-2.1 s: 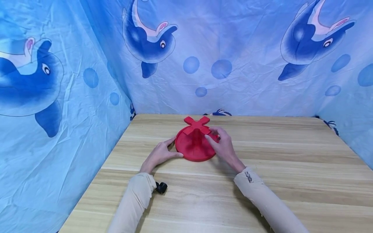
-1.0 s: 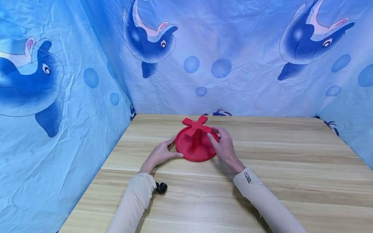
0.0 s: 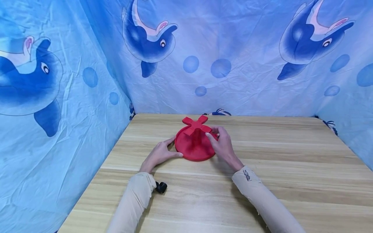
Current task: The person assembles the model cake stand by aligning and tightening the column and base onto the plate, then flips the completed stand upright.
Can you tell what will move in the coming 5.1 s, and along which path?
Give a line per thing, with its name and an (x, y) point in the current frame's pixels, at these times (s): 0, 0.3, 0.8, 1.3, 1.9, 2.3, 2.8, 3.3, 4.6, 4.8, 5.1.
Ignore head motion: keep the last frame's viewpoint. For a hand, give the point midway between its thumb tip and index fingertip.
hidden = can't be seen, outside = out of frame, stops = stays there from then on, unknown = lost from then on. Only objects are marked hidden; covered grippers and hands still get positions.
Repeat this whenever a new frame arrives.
red round plate with column: (197, 144) (197, 144) (197, 144) (197, 144) (197, 144) (197, 144) (198, 144) (201, 139) (208, 130) (209, 131) (209, 134)
red cross-shaped base: (196, 125) (197, 125) (196, 125) (196, 125) (197, 125) (196, 125) (197, 122) (200, 115) (208, 110) (208, 109) hidden
right hand: (206, 131) (206, 132) (213, 137) (212, 145) (212, 145) (212, 145) (213, 143) (217, 137) (225, 124) (226, 125) (227, 128)

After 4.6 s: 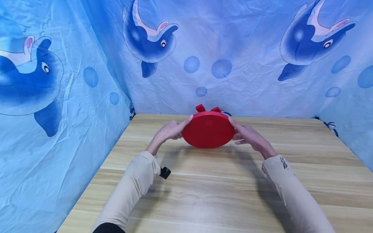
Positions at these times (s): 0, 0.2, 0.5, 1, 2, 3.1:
red cross-shaped base: (208, 110) (208, 109) hidden hidden hidden (209, 154)
right hand: (225, 125) (226, 126) (227, 128) (228, 130) (232, 132) (231, 131)

